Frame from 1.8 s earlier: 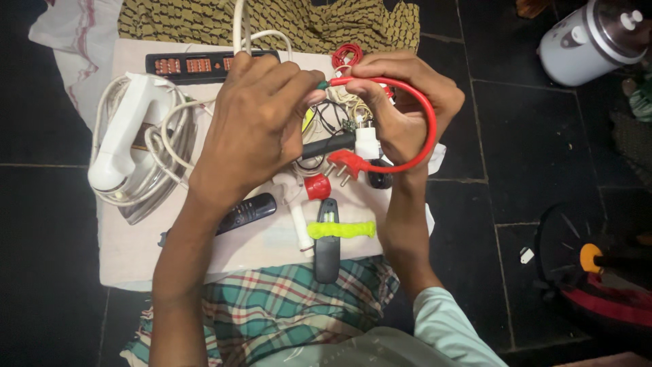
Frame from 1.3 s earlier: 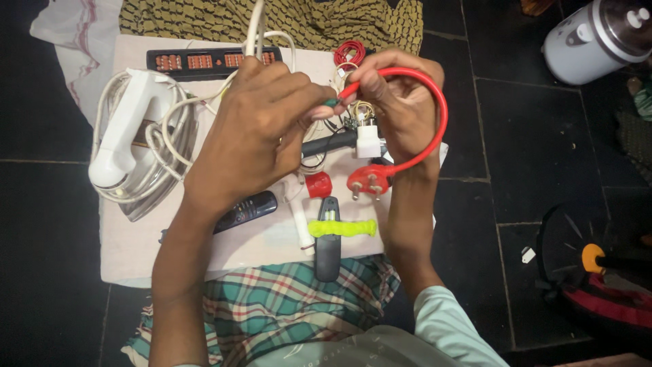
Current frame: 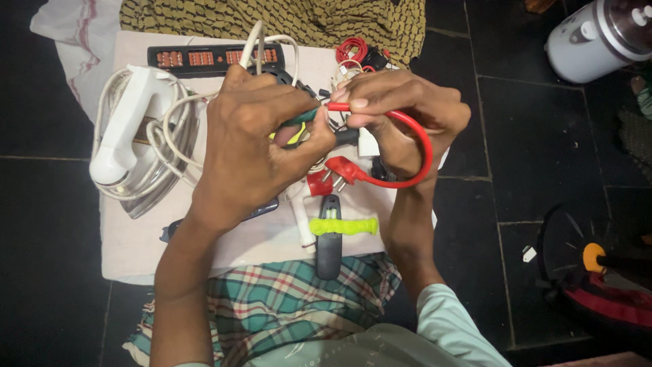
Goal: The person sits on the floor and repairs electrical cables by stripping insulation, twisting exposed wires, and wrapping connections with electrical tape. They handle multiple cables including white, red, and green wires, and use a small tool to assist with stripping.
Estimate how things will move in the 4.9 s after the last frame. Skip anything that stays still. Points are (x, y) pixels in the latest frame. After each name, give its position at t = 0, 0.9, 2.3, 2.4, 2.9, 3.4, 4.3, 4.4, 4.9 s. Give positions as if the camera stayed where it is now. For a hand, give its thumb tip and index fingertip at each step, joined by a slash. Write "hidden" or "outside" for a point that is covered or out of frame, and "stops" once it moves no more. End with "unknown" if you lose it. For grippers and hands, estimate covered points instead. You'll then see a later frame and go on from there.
red cable with three-pin plug: (427, 148) (439, 149) (438, 124) (439, 126) (434, 133) (435, 135) (419, 138) (415, 140) (402, 138)
small green-handled tool: (302, 117) (299, 121) (322, 87) (324, 87) (323, 92) (327, 101) (323, 102) (320, 99) (316, 93)
white power cord: (252, 44) (253, 49) (242, 39) (245, 36) (248, 33) (255, 36) (260, 37) (253, 35) (241, 35)
left hand: (325, 120)/(314, 115) (332, 126)/(329, 108) (310, 105)/(322, 77) (304, 106)/(323, 72) (301, 112)/(322, 76) (307, 113)/(322, 89) (288, 120)/(318, 91) (287, 114)/(315, 86) (286, 112)/(310, 79)
right hand: (354, 114)/(364, 106) (365, 110)/(371, 107) (375, 74)/(395, 68) (373, 77)/(393, 71) (368, 88)/(387, 86) (367, 95)/(382, 90) (364, 91)/(375, 93) (368, 96)/(369, 91) (367, 95)/(364, 88)

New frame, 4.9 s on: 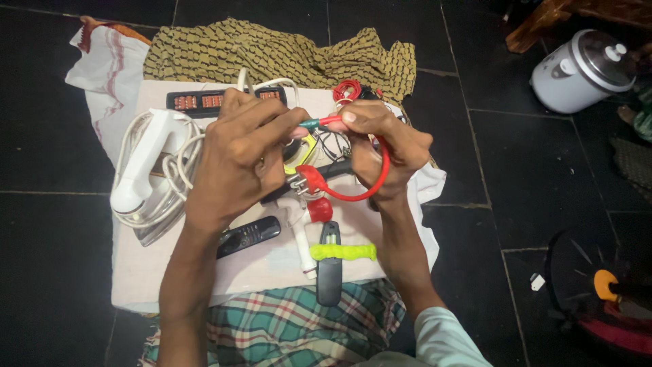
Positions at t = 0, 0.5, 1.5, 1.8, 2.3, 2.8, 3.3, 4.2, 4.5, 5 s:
red cable with three-pin plug: (386, 158) (381, 168) (376, 173) (343, 148) (330, 114) (340, 117) (364, 37) (202, 62) (212, 121) (257, 134)
small green-handled tool: (308, 123) (308, 127) (290, 141) (255, 123) (213, 96) (207, 112) (246, 136) (82, 127) (116, 129) (167, 131)
black remote control with buttons: (248, 236) (248, 236) (248, 236) (248, 236) (248, 236) (248, 236) (248, 236) (211, 256) (289, 174) (266, 125)
white power cord: (242, 81) (241, 82) (229, 85) (198, 72) (276, 105) (276, 105) (276, 105) (276, 105) (276, 105) (254, 67)
left hand: (283, 141)/(301, 112) (277, 146)/(300, 116) (296, 153)/(299, 136) (267, 128)/(265, 112) (235, 89)/(222, 78) (240, 96)/(223, 84) (280, 120)/(272, 108) (29, 97)/(80, 115) (35, 106)/(68, 122) (204, 86)/(192, 101)
right hand: (353, 123)/(348, 116) (354, 131)/(344, 122) (324, 138)/(333, 130) (346, 132)/(350, 101) (318, 183)/(320, 110) (274, 178)/(262, 136) (351, 110)/(331, 118) (246, 260)/(215, 232) (316, 194)/(306, 161) (269, 143)/(276, 111)

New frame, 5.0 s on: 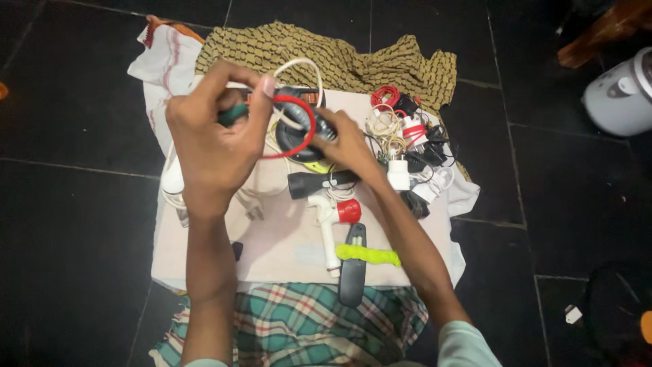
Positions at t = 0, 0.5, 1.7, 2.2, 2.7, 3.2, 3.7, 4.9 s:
red cable with three-pin plug: (312, 122) (322, 126) (324, 135) (326, 139) (323, 139) (324, 141) (338, 142) (335, 145)
small green-handled tool: (233, 113) (248, 119) (251, 122) (253, 125) (250, 125) (252, 125) (282, 128) (275, 128)
black remote control with buttons: (309, 119) (301, 126) (301, 132) (303, 133) (302, 133) (303, 134) (318, 146) (312, 139)
white power cord: (308, 62) (316, 82) stops
left hand: (271, 74)/(258, 87) (286, 90)/(267, 104) (286, 91)/(271, 108) (290, 95)/(273, 110) (287, 95)/(271, 110) (288, 96)/(269, 110) (315, 106)/(299, 114) (302, 100)/(292, 113)
right hand: (309, 137)/(318, 107) (311, 131)/(312, 123) (305, 138)/(315, 136) (309, 138)/(316, 133) (315, 138)/(314, 121) (313, 137)/(310, 122) (320, 135)/(321, 126) (322, 138)/(316, 126)

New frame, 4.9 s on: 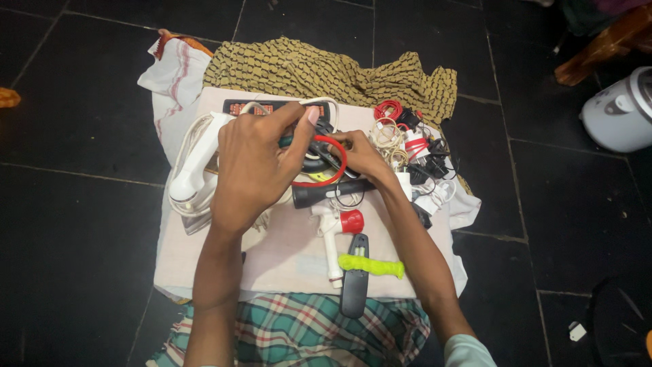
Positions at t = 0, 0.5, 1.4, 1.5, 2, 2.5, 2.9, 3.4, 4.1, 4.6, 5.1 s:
red cable with three-pin plug: (343, 157) (355, 160) (371, 170) (381, 168) (367, 170) (369, 175) (357, 170) (343, 147) (350, 158) (366, 170) (369, 176)
small green-handled tool: (286, 141) (302, 143) (331, 154) (331, 154) hidden hidden hidden (282, 114) (291, 124) (326, 137) (327, 146)
black remote control with buttons: (320, 152) (331, 163) (336, 175) (336, 176) (339, 183) (319, 160) (323, 168) (318, 154) (317, 156) (320, 176) (323, 195)
left hand: (313, 114)/(303, 127) (331, 120)/(321, 127) (356, 140)/(341, 146) (356, 139)/(342, 146) (355, 137)/(341, 145) (332, 165)/(336, 150) (321, 159)/(315, 151) (302, 113)/(300, 105) (309, 128)/(308, 116) (337, 145)/(334, 135) (333, 160)/(332, 142)
right hand: (329, 151)/(323, 140) (329, 149)/(324, 145) (321, 159)/(326, 139) (316, 159)/(315, 141) (323, 158)/(328, 146) (330, 160)/(327, 143) (327, 155)/(329, 146) (309, 176)/(319, 145) (316, 158)/(312, 140) (315, 173)/(316, 152) (305, 177)/(304, 171)

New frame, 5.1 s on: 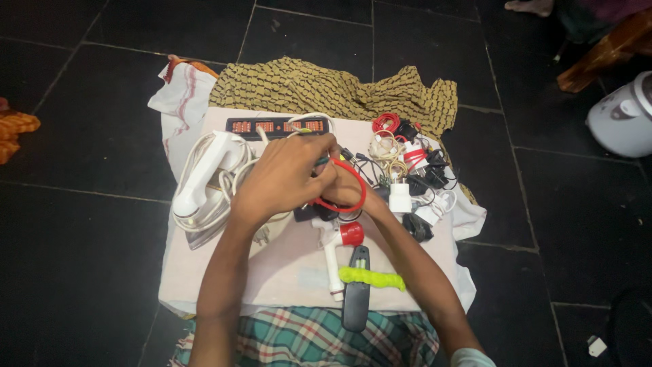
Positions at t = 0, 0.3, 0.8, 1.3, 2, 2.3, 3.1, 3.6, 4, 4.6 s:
red cable with three-pin plug: (363, 188) (360, 188) (360, 189) (362, 192) (366, 201) (382, 200) (377, 222) (359, 169) (350, 139) (394, 127)
small green-handled tool: (322, 160) (321, 162) (322, 163) hidden hidden hidden hidden hidden (300, 143) (312, 163)
black remote control with buttons: (324, 208) (322, 208) (323, 210) (313, 184) (300, 150) (299, 149) (303, 164) (325, 203) stops
left hand: (328, 173)/(327, 156) (328, 174)/(327, 156) (329, 175)/(329, 158) (336, 176)/(332, 163) (346, 184)/(341, 174) (352, 186)/(345, 175) (346, 208)/(358, 192) (327, 157)/(309, 154) (319, 136)/(302, 136) (317, 129)/(329, 142)
right hand: (306, 191)/(306, 185) (313, 191)/(322, 180) (314, 193)/(330, 183) (314, 183)/(318, 173) (329, 190)/(327, 163) (329, 188)/(322, 171) (312, 177)/(325, 165) (319, 173)/(320, 169) (311, 180)/(310, 172) (313, 177)/(319, 154)

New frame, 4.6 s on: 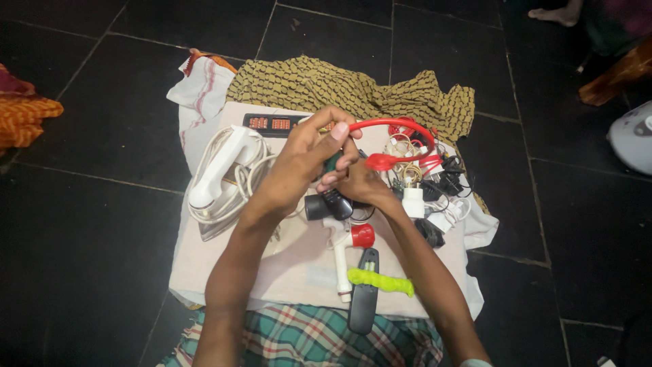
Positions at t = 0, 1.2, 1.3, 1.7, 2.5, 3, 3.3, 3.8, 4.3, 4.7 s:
red cable with three-pin plug: (420, 129) (325, 69) (329, 66) (351, 117) (358, 191) (351, 188) (350, 197) (352, 194) (364, 204) (387, 179)
small green-handled tool: (333, 161) (329, 179) (330, 180) hidden hidden hidden hidden hidden hidden hidden
black remote control with buttons: (335, 200) (338, 206) (339, 206) (339, 190) (337, 192) (337, 198) (338, 193) (340, 194) (338, 217) (336, 238)
white power cord: hidden hidden hidden (328, 104) (337, 105) (335, 106) (334, 101) (338, 106) (338, 105) (348, 104)
left hand: (341, 128)/(352, 141) (349, 145)/(363, 136) (354, 146)/(365, 142) (342, 130)/(337, 136) (337, 139)/(326, 155) (334, 142)/(324, 152) (330, 143)/(322, 152) (332, 144)/(327, 153) (359, 158)/(350, 165) (338, 127)/(336, 140)
right hand: (328, 175)/(335, 152) (329, 174)/(322, 168) (329, 173)/(326, 155) (335, 168)/(334, 158) (333, 174)/(333, 172) (326, 180)/(328, 167) (325, 173)/(325, 161) (328, 176)/(327, 163) (317, 175)/(321, 152) (308, 226)/(302, 201)

